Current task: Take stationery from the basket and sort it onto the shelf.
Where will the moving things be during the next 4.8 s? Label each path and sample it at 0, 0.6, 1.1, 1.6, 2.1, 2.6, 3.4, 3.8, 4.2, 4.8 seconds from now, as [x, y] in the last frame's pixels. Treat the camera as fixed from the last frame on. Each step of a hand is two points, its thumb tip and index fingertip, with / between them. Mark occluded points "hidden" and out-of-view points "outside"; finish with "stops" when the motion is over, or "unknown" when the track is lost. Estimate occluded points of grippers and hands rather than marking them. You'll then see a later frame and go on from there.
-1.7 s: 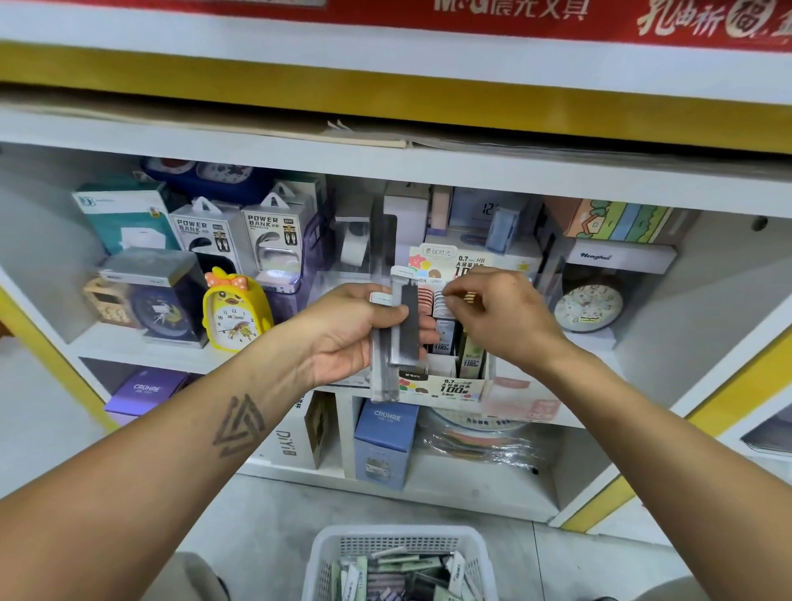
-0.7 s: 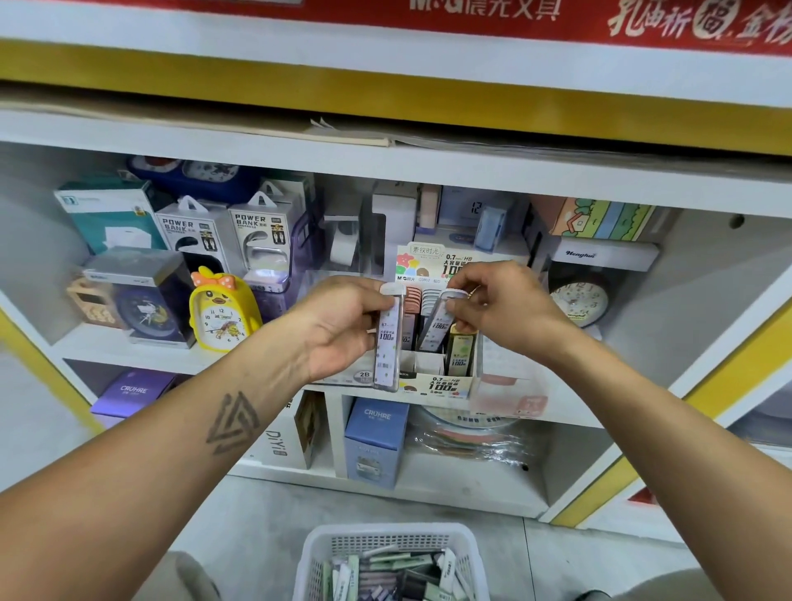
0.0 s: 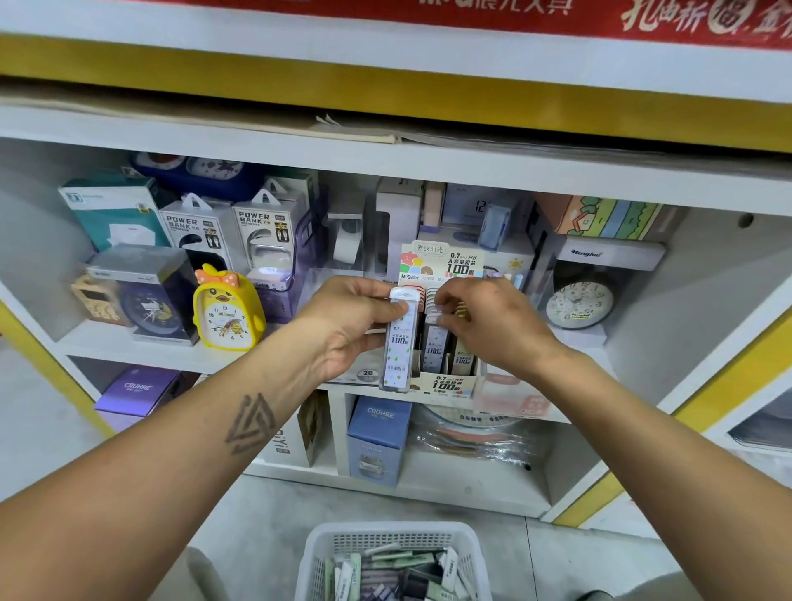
white-capped pencil lead case: [400, 340] [446, 327] [437, 340] [436, 327] stops
white plastic basket: [394, 576] [394, 576] [394, 576] [394, 576] [394, 576] [394, 576] outside outside outside [397, 576]
bunch of lead cases and stationery: hidden hidden hidden hidden hidden hidden hidden [444, 591] [436, 586] [431, 521]
left hand: [407, 313]/[411, 298] [405, 345]/[414, 333] [385, 359]/[409, 343] [383, 393]/[396, 384] outside outside/[399, 557] outside/[423, 564] [412, 597]/[427, 589] outside/[418, 585] [429, 572]/[436, 558]
right hand: [440, 314]/[436, 304] [455, 294]/[456, 291] [444, 312]/[440, 307] [436, 361]/[425, 367] outside/[449, 598] outside/[445, 568] [471, 593]/[484, 562] [473, 589]/[478, 573] [470, 591]/[476, 581] [465, 567]/[452, 544]

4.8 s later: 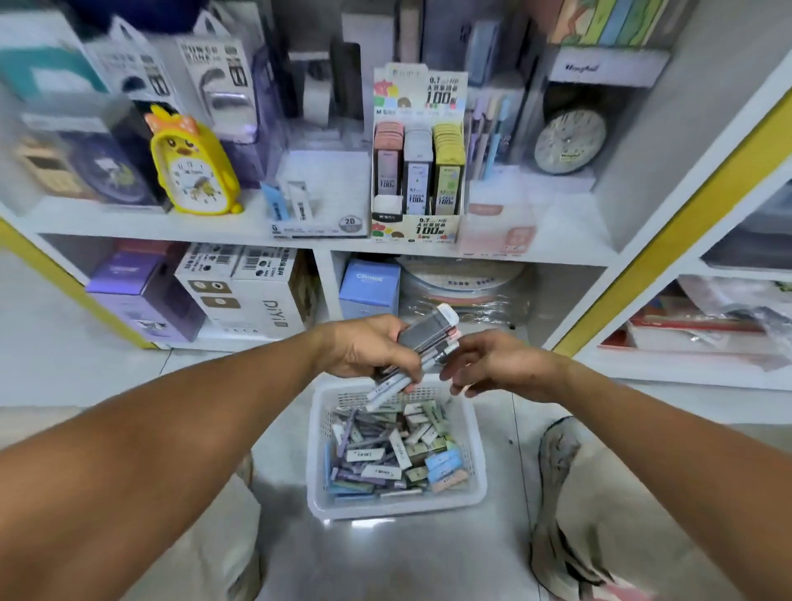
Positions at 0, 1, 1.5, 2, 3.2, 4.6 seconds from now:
bunch of lead cases and stationery: [421, 343] [397, 124] [420, 117] [417, 118] [437, 122] [335, 83]
slim grey mechanical pencil: hidden [531, 103] [522, 121] [519, 121] [510, 115] hidden
slim white mechanical pencil: [398, 384] [412, 157] [437, 146] [438, 148] [455, 156] [369, 134]
left hand: [421, 382]/[426, 371] [436, 134]/[436, 140] [455, 132]/[454, 140] [457, 130]/[456, 139] [473, 141]/[478, 144] [379, 111]/[379, 109]
right hand: [454, 381]/[442, 367] [564, 46]/[571, 27] [549, 85]/[549, 80] [548, 84]/[545, 83] [520, 81]/[510, 83] [472, 80]/[479, 88]

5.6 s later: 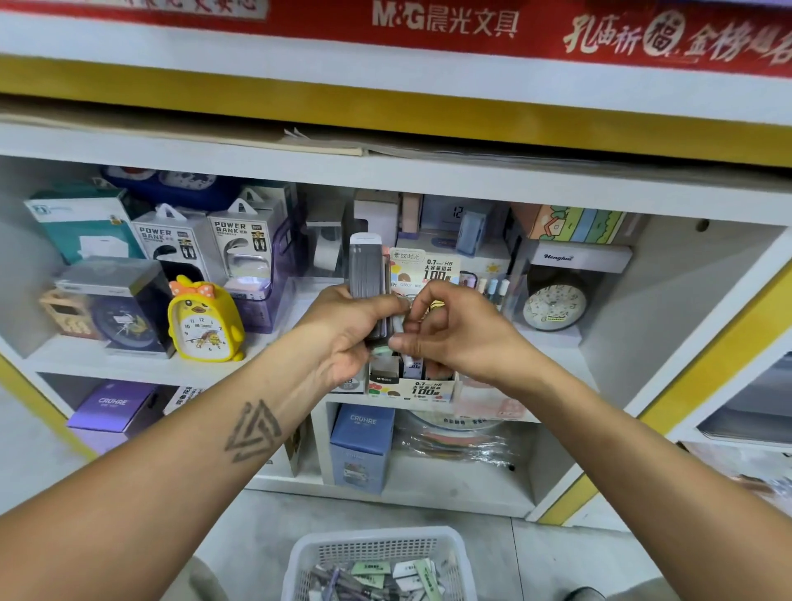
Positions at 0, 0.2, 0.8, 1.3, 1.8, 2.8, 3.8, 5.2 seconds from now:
bunch of lead cases and stationery: [368, 285] [379, 285] [432, 295] [428, 290] [419, 301] [387, 292] [242, 271] [306, 307]
slim white mechanical pencil: [396, 325] [420, 330] [483, 310] [506, 303] [512, 308] hidden [497, 305] [497, 305]
green eraser: hidden [395, 348] [434, 360] [430, 355] [420, 367] [445, 326] [354, 324] hidden
white eraser: hidden hidden hidden hidden hidden hidden [264, 253] [341, 298]
pink-capped pencil lead case: [386, 279] [398, 276] [454, 290] [449, 287] [438, 298] [406, 311] hidden [318, 345]
left hand: [410, 309]/[395, 299] [424, 302]/[407, 296] [469, 324]/[467, 310] [464, 320]/[459, 313] [456, 329]/[451, 321] [428, 325]/[424, 314] [283, 291]/[274, 288] [338, 345]/[343, 334]
right hand: [392, 343]/[415, 326] [416, 343]/[424, 303] [470, 350]/[493, 243] [513, 299]/[535, 250] [526, 294]/[531, 288] [465, 306]/[458, 294] [357, 305]/[356, 299] [339, 300]/[340, 265]

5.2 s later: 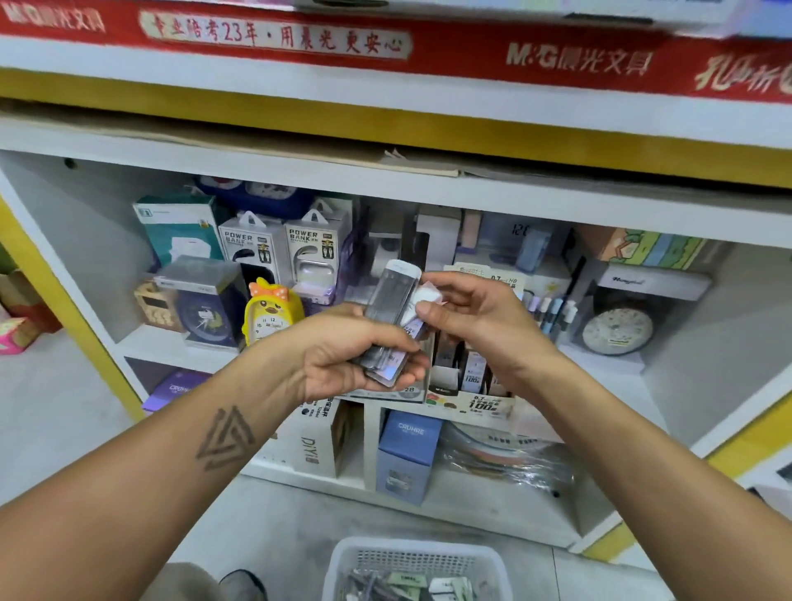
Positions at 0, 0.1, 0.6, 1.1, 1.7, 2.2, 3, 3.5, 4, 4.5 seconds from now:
bunch of lead cases and stationery: [387, 316] [402, 317] [430, 303] [456, 300] [422, 289] [339, 285] [311, 295] [316, 292] [387, 293] [409, 295]
white eraser: [421, 310] [436, 311] [499, 309] [522, 318] [573, 319] [421, 332] [377, 349] [370, 355] hidden hidden
pink-capped pencil lead case: [396, 353] [410, 355] [455, 310] [482, 311] [451, 300] [359, 285] [328, 302] [334, 301] [449, 317] [465, 336]
left hand: [416, 355]/[419, 345] [432, 359]/[434, 349] [474, 316]/[475, 317] [496, 320]/[489, 308] [462, 304]/[460, 305] [374, 294]/[371, 295] [344, 308]/[344, 305] [348, 311]/[353, 310] [415, 328]/[426, 313] [428, 315]/[422, 311]
right hand: [420, 312]/[419, 278] [437, 316]/[437, 285] [531, 309]/[523, 297] [543, 333]/[541, 307] [579, 286]/[575, 281] [446, 323]/[440, 310] [385, 340]/[379, 336] [385, 341]/[362, 335] [465, 285]/[464, 280] [473, 312]/[477, 302]

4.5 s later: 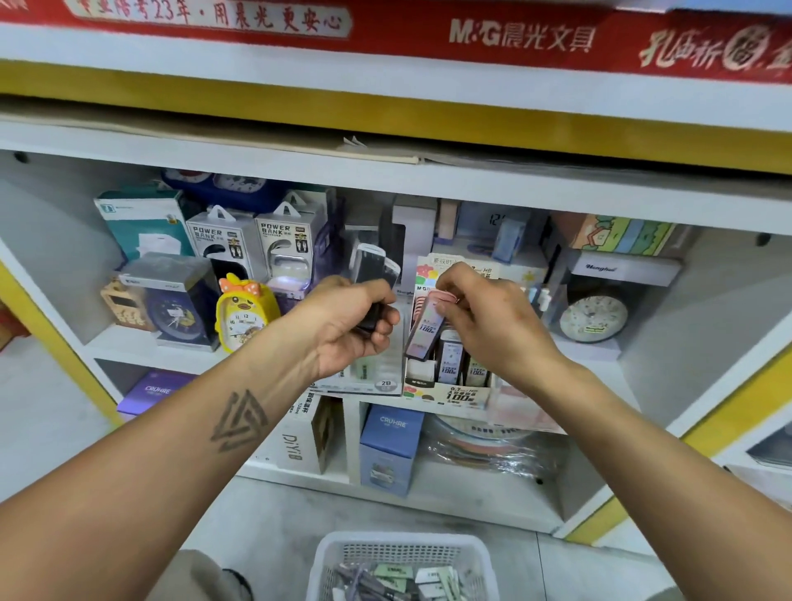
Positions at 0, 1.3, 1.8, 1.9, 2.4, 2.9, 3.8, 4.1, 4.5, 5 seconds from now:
bunch of lead cases and stationery: [372, 286] [385, 296] [396, 305] [403, 307] [407, 315] [417, 328] [455, 357] stops
pink-capped pencil lead case: [428, 326] [421, 344] stops
white-capped pencil lead case: hidden [455, 328] [452, 357] [451, 359] [451, 359] [451, 359] hidden hidden hidden hidden
left hand: [392, 306]/[385, 302] [408, 302]/[415, 306] [407, 301]/[417, 304] [412, 304]/[416, 300] [420, 315]/[428, 312] [420, 333]/[429, 323] [422, 340]/[453, 331] [433, 344]/[461, 319] [446, 376]/[466, 317] [421, 472]/[427, 470]
right hand: [438, 301]/[441, 291] [472, 300]/[471, 285] [469, 326]/[460, 324] [474, 316]/[463, 317] [467, 339]/[454, 344] [448, 295]/[441, 273] [461, 343]/[470, 339] [479, 341]/[453, 340] [501, 327]/[477, 326] [475, 494]/[450, 496]

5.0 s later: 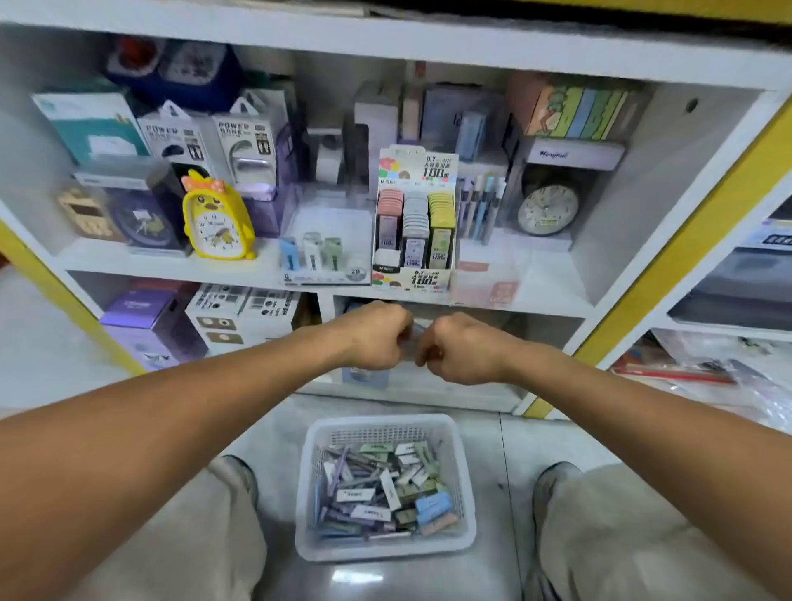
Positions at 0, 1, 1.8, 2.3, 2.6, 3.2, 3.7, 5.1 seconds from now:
bunch of blue and purple pens: hidden hidden [387, 514] [370, 476] [376, 470] [392, 431] [391, 321] [341, 229]
yellow-capped pencil lead case: hidden hidden hidden [413, 469] [407, 470] [446, 451] [488, 349] [449, 241]
pink eraser: hidden hidden hidden hidden hidden [435, 452] [449, 341] [390, 258]
left hand: [390, 351]/[395, 351] [355, 535]/[365, 487] [360, 528]/[367, 504] [375, 504]/[375, 480] [383, 493]/[383, 472] [402, 456]/[406, 445] [418, 341]/[415, 324] [367, 240]/[353, 227]
right hand: [436, 365]/[416, 370] [416, 527]/[414, 487] [410, 517]/[406, 490] [400, 479]/[402, 472] [399, 468]/[402, 467] [413, 429]/[419, 440] [442, 341]/[438, 346] [463, 227]/[448, 209]

